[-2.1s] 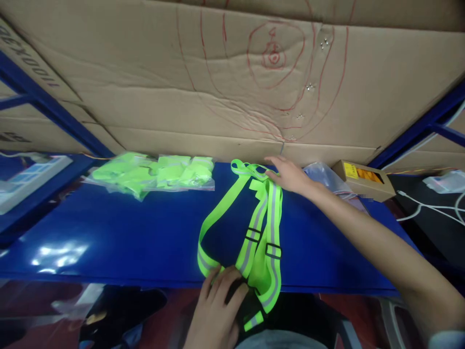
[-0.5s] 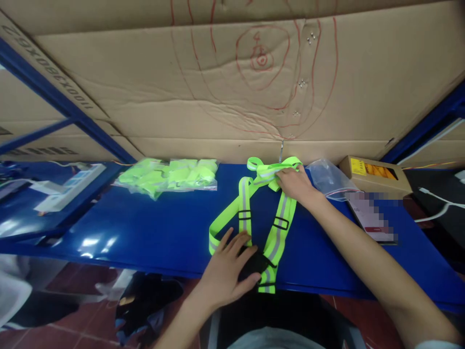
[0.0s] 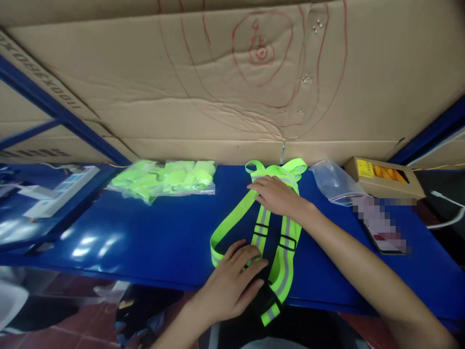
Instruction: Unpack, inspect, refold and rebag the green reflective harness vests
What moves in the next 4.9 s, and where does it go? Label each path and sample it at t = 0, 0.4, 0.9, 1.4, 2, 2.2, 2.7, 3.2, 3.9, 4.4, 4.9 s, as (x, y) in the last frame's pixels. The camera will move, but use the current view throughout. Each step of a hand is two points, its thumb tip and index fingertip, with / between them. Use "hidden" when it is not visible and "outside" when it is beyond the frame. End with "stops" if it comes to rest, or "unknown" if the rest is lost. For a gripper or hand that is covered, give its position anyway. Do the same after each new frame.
green reflective harness vest: (262, 227) (259, 229) (250, 230) (253, 233) (245, 224) (249, 224) (248, 224) (252, 227) (252, 227) (250, 224) (248, 223)
left hand: (254, 274)/(266, 262) (219, 234)/(220, 221) (233, 244)/(240, 232) (231, 253)/(236, 238) (222, 227)/(226, 222) (234, 233)/(236, 224) (246, 185)/(242, 164) (244, 178)/(246, 172) (254, 181)/(250, 181) (239, 180)/(239, 174) (240, 178)/(241, 159)
right hand: (256, 194)/(248, 188) (261, 204)/(249, 195) (258, 195)/(243, 190) (256, 170)/(250, 169) (271, 173)/(262, 172) (287, 198)/(278, 192) (276, 210)/(270, 199) (282, 200)/(282, 185) (279, 207)/(271, 196) (292, 174)/(289, 173) (268, 189)/(267, 182)

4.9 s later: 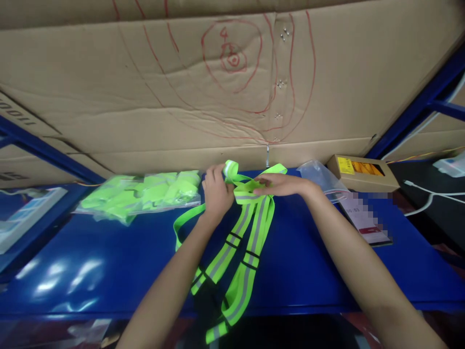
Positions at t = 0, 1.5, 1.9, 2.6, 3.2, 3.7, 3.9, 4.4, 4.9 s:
left hand: (227, 186)/(225, 166) (249, 195)/(252, 193) (252, 197)/(248, 202) (259, 203)/(258, 202) (261, 209)/(258, 203) (262, 209)/(265, 201) (262, 208)/(268, 204) (242, 175)/(240, 182) (247, 155)/(237, 154)
right hand: (256, 194)/(254, 187) (261, 177)/(262, 177) (265, 175)/(267, 175) (280, 190)/(275, 183) (284, 163)/(282, 161) unknown

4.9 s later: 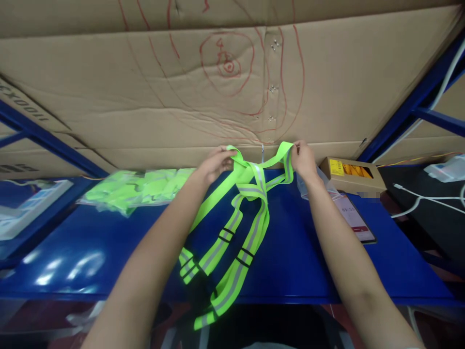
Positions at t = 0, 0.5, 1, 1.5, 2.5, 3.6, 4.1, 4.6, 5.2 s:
green reflective harness vest: (232, 226) (231, 227) (231, 227) (231, 228) (233, 229) (227, 236) (227, 246) (232, 237) (225, 238)
left hand: (241, 154)/(232, 153) (224, 140)/(219, 140) (227, 147)/(219, 144) (221, 163)/(215, 164) (231, 183)/(225, 168) (177, 255)/(181, 244) (186, 271)/(192, 266) (181, 264)/(190, 250) (197, 281)/(201, 270)
right hand: (295, 147)/(290, 147) (286, 163)/(281, 160) (271, 162)/(258, 157) (283, 170)/(283, 169) (261, 178)/(260, 181) (222, 207)/(218, 212) (228, 217)/(221, 214) (210, 204)/(208, 200) (223, 214)/(214, 210)

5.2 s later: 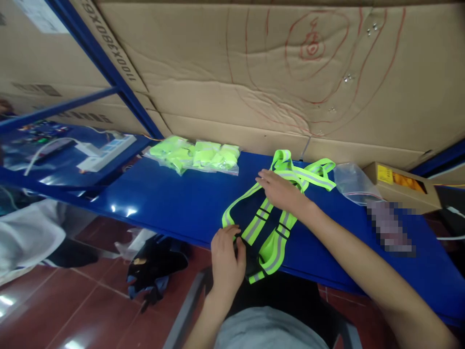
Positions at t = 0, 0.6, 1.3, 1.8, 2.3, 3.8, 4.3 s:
green reflective harness vest: (264, 211) (279, 213) (296, 204) (291, 209) (288, 210) (280, 233) (292, 213)
left hand: (238, 238)/(242, 231) (260, 248)/(268, 241) (284, 236)/(294, 222) (294, 283)/(299, 254) (283, 269)/(295, 257) (287, 312)/(289, 294) (307, 275)/(309, 263)
right hand: (264, 190)/(255, 186) (290, 237)/(289, 216) (312, 236)/(306, 217) (302, 251)/(295, 226) (299, 251)/(292, 227) (278, 178)/(279, 174) (280, 158)/(281, 152)

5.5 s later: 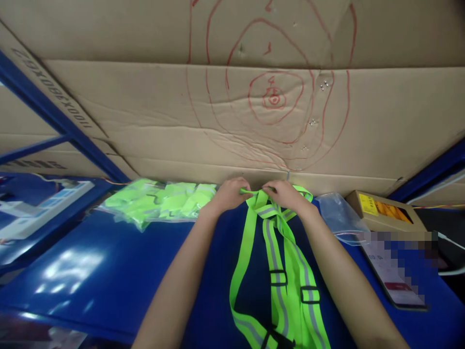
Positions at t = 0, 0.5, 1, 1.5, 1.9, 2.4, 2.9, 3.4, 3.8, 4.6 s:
left hand: (251, 194)/(250, 194) (246, 185)/(245, 185) (250, 181)/(249, 182) (250, 172)/(246, 177) (253, 174)/(248, 174) (251, 168)/(251, 170) (264, 200)/(258, 171) (262, 187)/(259, 177) (258, 173)/(249, 170) (259, 196)/(257, 179)
right hand: (264, 191)/(261, 190) (271, 186)/(266, 189) (258, 202)/(259, 181) (286, 175)/(279, 177) (286, 175)/(284, 180) (269, 200)/(267, 198) (273, 181)/(271, 173) (271, 188)/(269, 180) (263, 201)/(257, 187) (273, 182)/(272, 174)

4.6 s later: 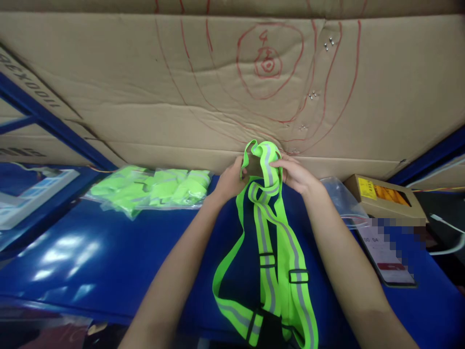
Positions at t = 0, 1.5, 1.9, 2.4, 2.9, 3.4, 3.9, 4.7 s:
left hand: (253, 181)/(251, 163) (247, 155)/(246, 148) (244, 148)/(250, 150) (235, 152)/(236, 159) (245, 158)/(248, 157) (229, 158)/(230, 168) (228, 155)/(231, 157) (235, 162)/(229, 168)
right hand: (268, 166)/(267, 157) (266, 177)/(261, 159) (268, 162)/(272, 163) (264, 171)/(265, 157) (268, 176)/(266, 174) (272, 168)/(277, 170) (280, 159)/(277, 155) (267, 162)/(270, 166)

